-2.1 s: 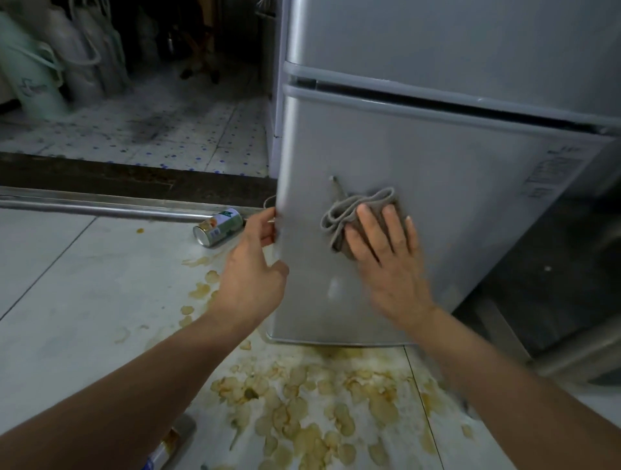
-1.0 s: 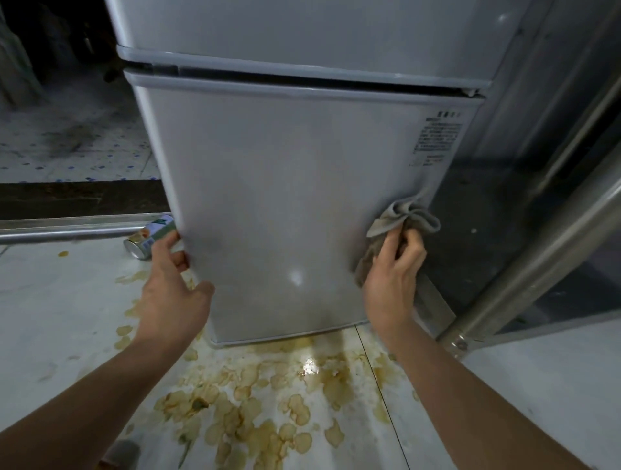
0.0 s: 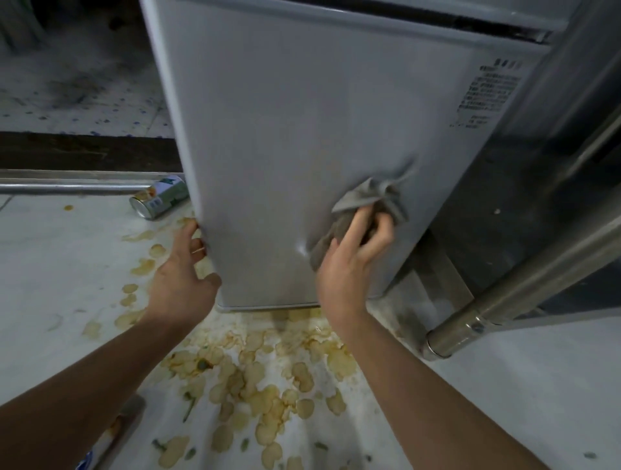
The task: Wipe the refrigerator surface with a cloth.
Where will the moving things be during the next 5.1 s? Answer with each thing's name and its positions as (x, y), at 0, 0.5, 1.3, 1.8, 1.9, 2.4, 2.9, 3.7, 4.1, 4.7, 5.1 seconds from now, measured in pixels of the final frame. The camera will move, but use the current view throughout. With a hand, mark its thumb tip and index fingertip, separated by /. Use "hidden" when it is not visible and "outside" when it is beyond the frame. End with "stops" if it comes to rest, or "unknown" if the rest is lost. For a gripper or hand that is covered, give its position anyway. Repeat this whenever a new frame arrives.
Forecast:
gray-brown cleaning cloth: (361, 213) (296, 241) (225, 218) (237, 306) (243, 297) (281, 305) (322, 303) (380, 263) (383, 287) (361, 305) (338, 309)
left hand: (216, 275)/(197, 216) (211, 282)/(204, 226) (193, 293)/(202, 246) (195, 306)/(198, 261) (199, 305)/(203, 257) (213, 304)/(215, 254) (227, 301)/(212, 255) (228, 301)/(212, 258) (230, 305)/(209, 257) (231, 304)/(215, 262) (226, 305)/(218, 263)
right hand: (340, 237)/(364, 202) (299, 267)/(278, 239) (238, 235)/(206, 220) (248, 324)/(218, 308) (259, 311)/(227, 293) (302, 320)/(266, 307) (337, 317)/(309, 307) (382, 278)/(380, 265) (383, 301)/(379, 290) (372, 303)/(383, 294) (349, 308)/(359, 293)

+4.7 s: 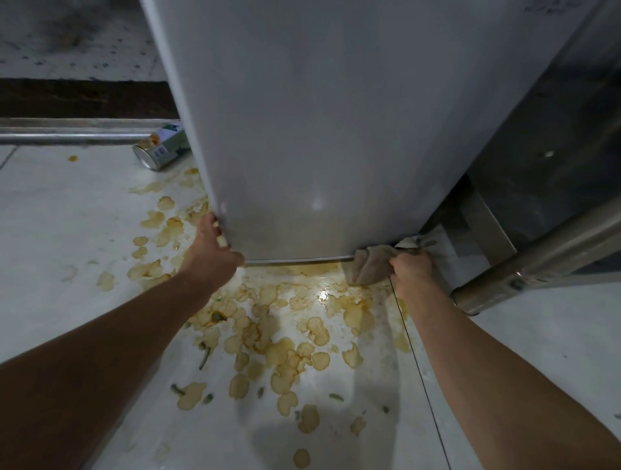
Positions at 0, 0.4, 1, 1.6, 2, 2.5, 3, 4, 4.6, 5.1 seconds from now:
gray-brown cleaning cloth: (380, 261) (356, 264) (257, 276) (203, 289) (301, 314) (425, 267) (401, 248) (480, 141) outside outside
left hand: (241, 257)/(222, 212) (236, 257)/(226, 213) (205, 267)/(221, 211) (176, 266)/(197, 217) (229, 265)/(244, 216) (382, 230)/(431, 174) (370, 198)/(419, 171) (459, 99)/(535, 45) outside outside
right hand: (393, 258)/(405, 249) (367, 264)/(379, 248) (268, 277)/(281, 255) (209, 276)/(199, 264) (318, 306)/(299, 289) (440, 265)/(435, 249) (408, 251)/(421, 219) (496, 134)/(503, 88) outside outside

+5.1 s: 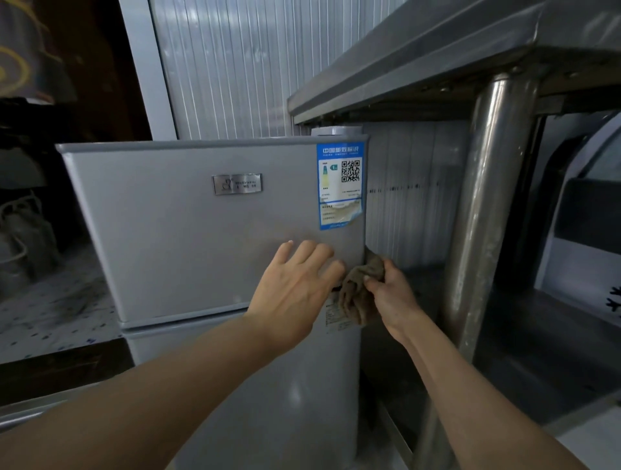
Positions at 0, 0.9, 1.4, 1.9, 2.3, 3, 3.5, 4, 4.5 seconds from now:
gray-brown cleaning cloth: (360, 289) (366, 194) (361, 167) (327, 141) (263, 130) outside outside outside (17, 29)
left hand: (308, 297)/(338, 266) (304, 207)/(336, 156) (269, 194)/(293, 137) (232, 168)/(254, 139) (177, 164)/(216, 131) outside outside outside (3, 48)/(48, 51)
right hand: (364, 275)/(360, 256) (370, 176)/(366, 160) (370, 154)/(369, 120) (324, 155)/(326, 127) (255, 135)/(256, 122) outside outside outside (26, 23)/(33, 16)

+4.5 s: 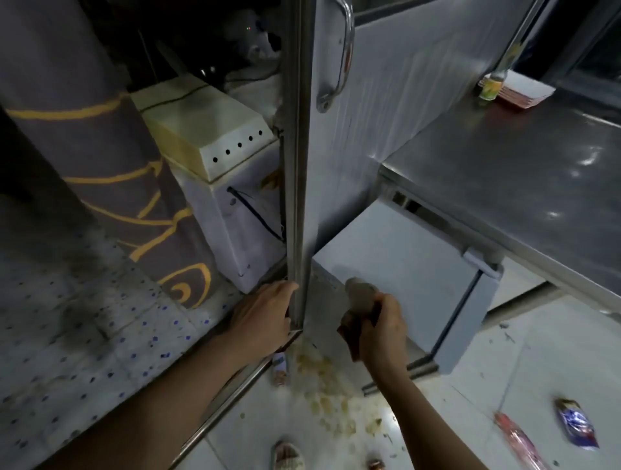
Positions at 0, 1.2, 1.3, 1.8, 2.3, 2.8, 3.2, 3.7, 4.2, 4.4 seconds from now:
gray-brown cleaning cloth: (357, 315) (370, 295) (392, 313) (410, 324) (435, 345) (410, 365) (416, 349) (376, 308) (353, 289) (332, 299)
left hand: (291, 309)/(298, 277) (311, 289)/(327, 265) (320, 294)/(339, 267) (323, 303)/(345, 283) (341, 298)/(345, 280) (344, 296)/(346, 278) (328, 291)/(331, 276) (318, 292)/(321, 274) (315, 294)/(317, 277) (312, 293)/(308, 277)
right hand: (374, 313)/(368, 301) (369, 310)/(369, 301) (391, 332)/(391, 320) (398, 341)/(403, 328) (427, 358)/(437, 343) (399, 372)/(401, 360) (390, 341)/(411, 337) (358, 316)/(367, 301) (341, 301)/(345, 284) (329, 319)/(324, 300)

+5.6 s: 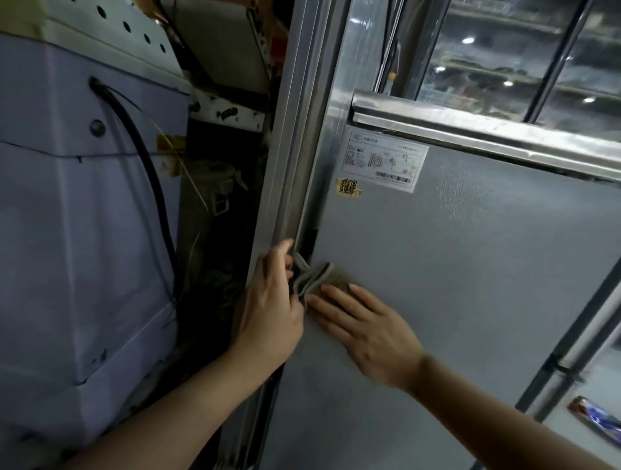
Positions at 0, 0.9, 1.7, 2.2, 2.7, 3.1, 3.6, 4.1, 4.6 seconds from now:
gray-brown cleaning cloth: (322, 286) (484, 256) (585, 295) (541, 361) (547, 325) (428, 339) (381, 314) (326, 302) (325, 273)
left hand: (296, 292)/(294, 236) (353, 313)/(340, 247) (390, 359)/(420, 290) (378, 377)/(411, 312) (344, 387)/(370, 319) (313, 378)/(331, 311) (305, 373)/(308, 312) (300, 373)/(281, 308) (270, 381)/(264, 325)
right hand: (346, 335)/(319, 305) (450, 296)/(461, 251) (532, 317)/(581, 278) (498, 381)/(541, 352) (488, 348)/(530, 311) (421, 381)/(415, 340) (385, 354)/(366, 317) (335, 341)/(312, 310) (323, 313)/(305, 282)

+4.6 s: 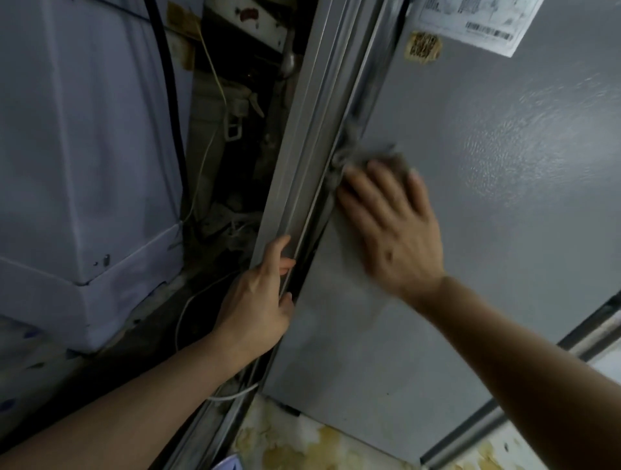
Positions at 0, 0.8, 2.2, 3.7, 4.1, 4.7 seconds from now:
gray-brown cleaning cloth: (369, 174) (374, 262) (475, 354) (438, 381) (368, 374) (339, 329)
left hand: (291, 292)/(289, 230) (303, 311)/(308, 253) (382, 366)/(415, 302) (335, 384)/(375, 336) (310, 375)/(349, 328) (292, 367)/(298, 308)
right hand: (359, 222)/(342, 185) (376, 300)/(355, 263) (470, 397)/(462, 359) (445, 406)/(427, 375) (386, 411)/(362, 382) (354, 361)/(330, 328)

